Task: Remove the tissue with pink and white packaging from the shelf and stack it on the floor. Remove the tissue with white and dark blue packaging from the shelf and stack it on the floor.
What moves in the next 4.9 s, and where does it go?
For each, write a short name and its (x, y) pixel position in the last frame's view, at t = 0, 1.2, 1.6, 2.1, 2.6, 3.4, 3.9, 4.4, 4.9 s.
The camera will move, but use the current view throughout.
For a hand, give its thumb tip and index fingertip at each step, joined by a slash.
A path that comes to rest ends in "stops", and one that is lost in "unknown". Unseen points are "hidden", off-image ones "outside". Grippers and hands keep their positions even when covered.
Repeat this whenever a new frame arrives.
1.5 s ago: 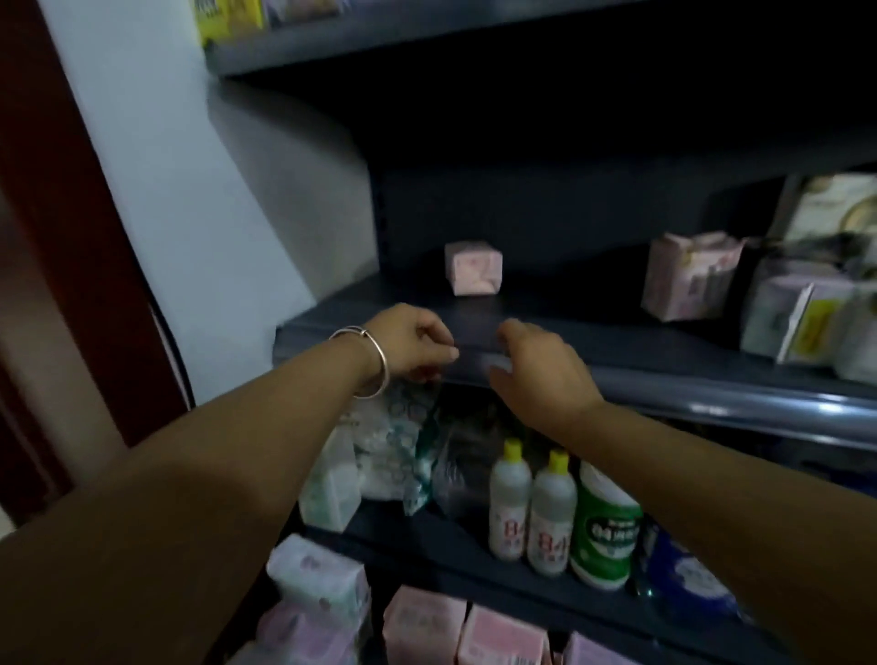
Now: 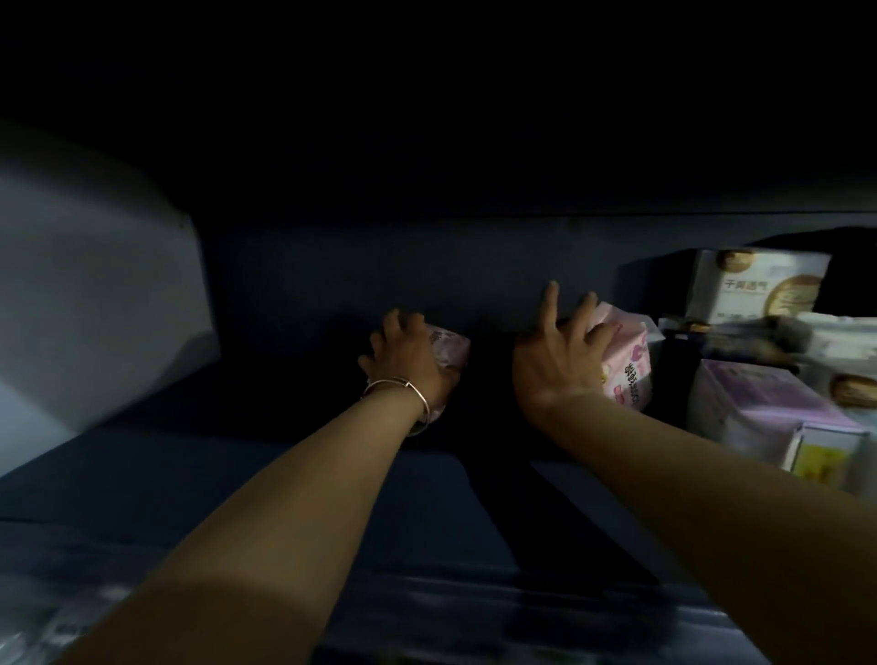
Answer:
pink tissue pack: (436, 367) (481, 393) (472, 380) hidden hidden outside outside outside hidden
pink tissue pack: (619, 359) (593, 395) (563, 364) outside outside outside outside outside hidden
left hand: (457, 370)/(419, 315) (491, 398)/(456, 337) (481, 387)/(429, 315) outside unknown
right hand: (525, 350)/(529, 332) (548, 387)/(573, 330) (538, 344)/(562, 286) outside/(499, 553) outside outside outside outside outside

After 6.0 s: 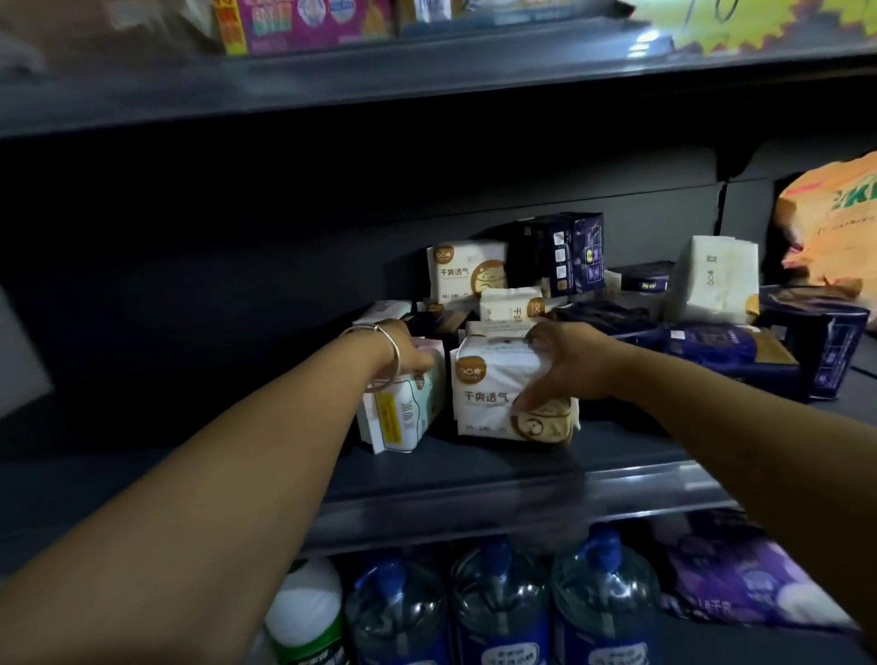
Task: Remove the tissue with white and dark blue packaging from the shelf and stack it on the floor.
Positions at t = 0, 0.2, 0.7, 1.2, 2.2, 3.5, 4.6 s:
mint and lilac tissue pack: (403, 398) (404, 398) (362, 417) (381, 422) (377, 409) stops
white tissue pack with gold emblem: (513, 391) (509, 396) (501, 406) (544, 436) (590, 399) outside outside
white tissue pack with gold emblem: (502, 330) (502, 330) hidden hidden (504, 363) outside outside
left hand: (426, 366)/(407, 356) (428, 387)/(394, 321) (377, 422)/(368, 391) (387, 437)/(390, 350) (503, 376)/(489, 318) outside/(584, 646) outside
right hand: (514, 409)/(518, 348) (512, 411)/(517, 350) (512, 414)/(520, 336) (554, 446)/(559, 349) (597, 403)/(589, 344) outside outside

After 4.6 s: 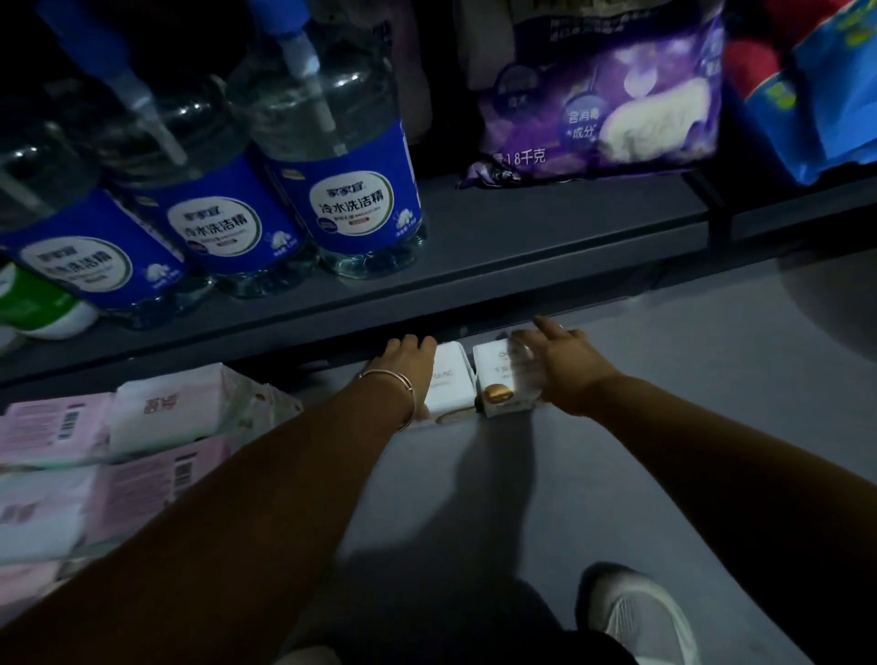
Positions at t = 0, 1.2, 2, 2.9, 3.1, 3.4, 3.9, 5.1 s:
white tissue pack with gold emblem: (510, 374) hidden hidden hidden (520, 402) stops
white tissue pack with gold emblem: (441, 383) hidden hidden hidden (399, 416) stops
white tissue pack with gold emblem: outside outside outside outside outside outside (427, 311) (465, 334)
white tissue pack with gold emblem: hidden hidden hidden hidden hidden hidden (570, 349) (481, 452)

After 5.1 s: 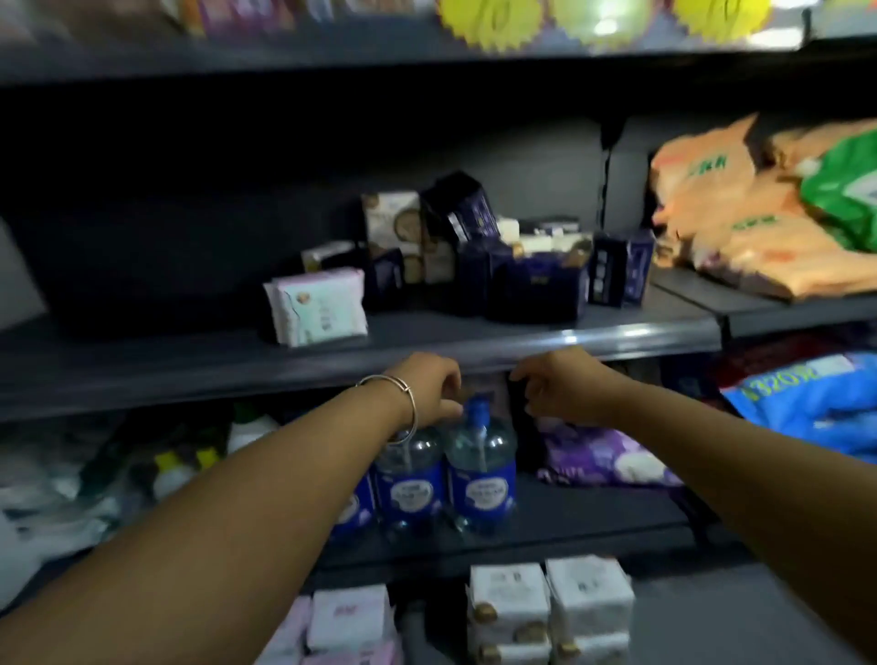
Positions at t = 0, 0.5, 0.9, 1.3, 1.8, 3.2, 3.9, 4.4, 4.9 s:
dark blue tissue pack: (460, 208) (460, 208) (454, 203) (453, 200) (495, 174) (569, 256) (814, 615) (791, 661) (719, 641)
dark blue tissue pack: (480, 277) (480, 277) (480, 277) (480, 277) (482, 265) (450, 313) (694, 585) (693, 608) (668, 591)
left hand: (459, 408)/(453, 386) (434, 284)/(429, 253) (443, 261)/(434, 228) (446, 258)/(434, 240) (495, 235)/(499, 225) (485, 298)/(441, 251) (721, 591)/(680, 513) (717, 625)/(694, 552) (655, 611)/(668, 581)
right hand: (528, 400)/(512, 379) (474, 277)/(467, 256) (451, 220)/(479, 181) (439, 216)/(478, 179) (486, 181)/(525, 148) (555, 262)/(628, 200) (799, 616)/(837, 576) (773, 644)/(833, 631) outside/(743, 653)

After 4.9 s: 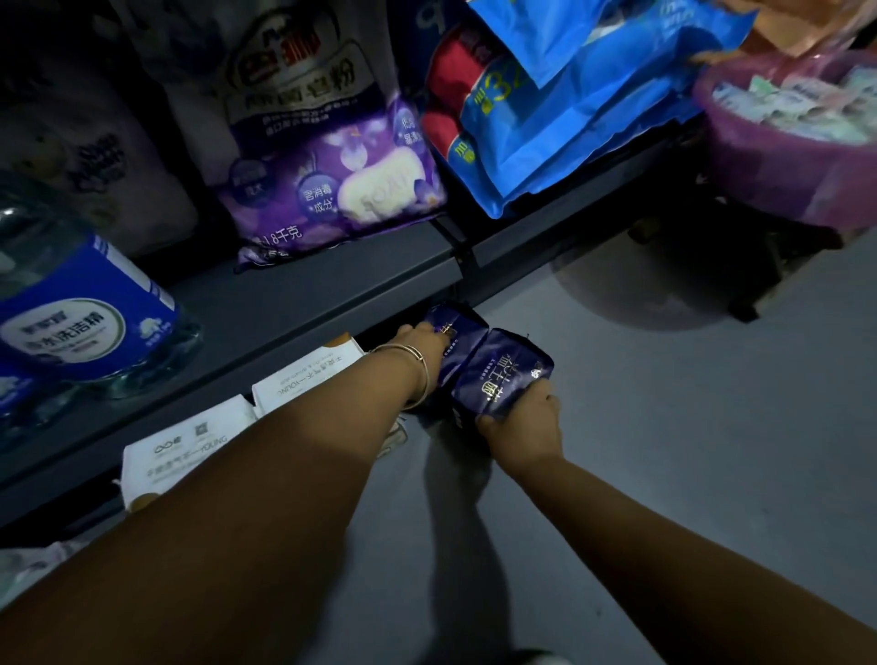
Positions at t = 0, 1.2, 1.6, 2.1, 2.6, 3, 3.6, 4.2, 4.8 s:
dark blue tissue pack: (449, 346) hidden hidden hidden hidden (461, 420) stops
dark blue pack with gold band: outside outside outside outside outside hidden (453, 343) (484, 337) (469, 330)
dark blue tissue pack: outside outside outside outside outside hidden (583, 383) (551, 414) (547, 422)

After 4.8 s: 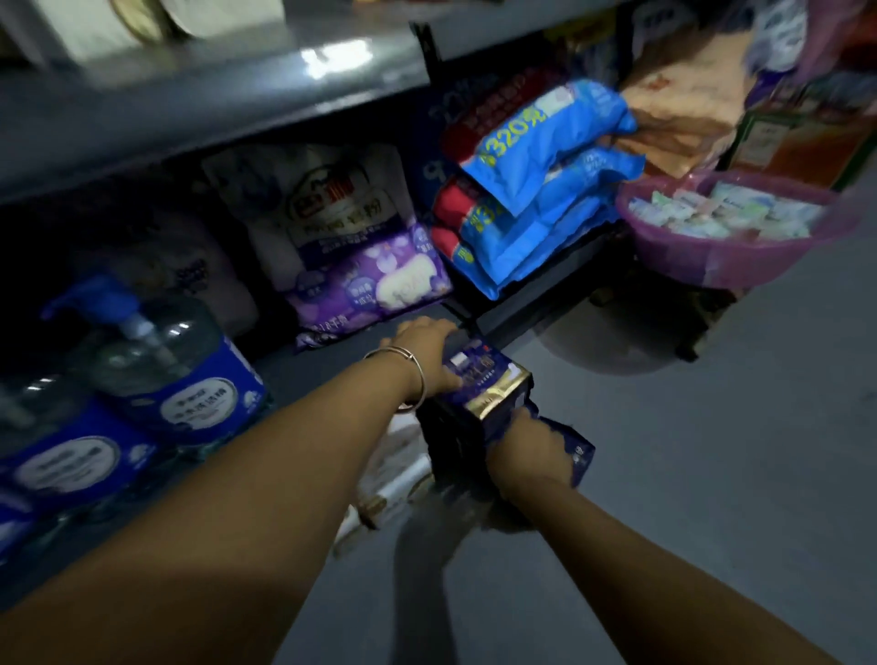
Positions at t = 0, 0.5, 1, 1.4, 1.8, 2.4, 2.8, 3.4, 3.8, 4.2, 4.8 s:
white tissue pack with gold emblem: (89, 27) (89, 27) (89, 27) (96, 3) (85, 16) outside outside outside (285, 608) (335, 581) (307, 627)
white tissue pack with gold emblem: (226, 16) (226, 16) (226, 16) (224, 5) (226, 19) outside outside (57, 472) (408, 531) (406, 526) (395, 555)
left hand: (463, 384)/(452, 324) outside outside outside outside outside outside outside (271, 654)/(248, 534) (331, 611)/(297, 544) (267, 559)/(247, 515)
right hand: (499, 442)/(515, 422) outside outside outside outside outside outside (51, 550)/(103, 380) (425, 557)/(407, 475) (435, 525)/(410, 480) (372, 480)/(349, 445)

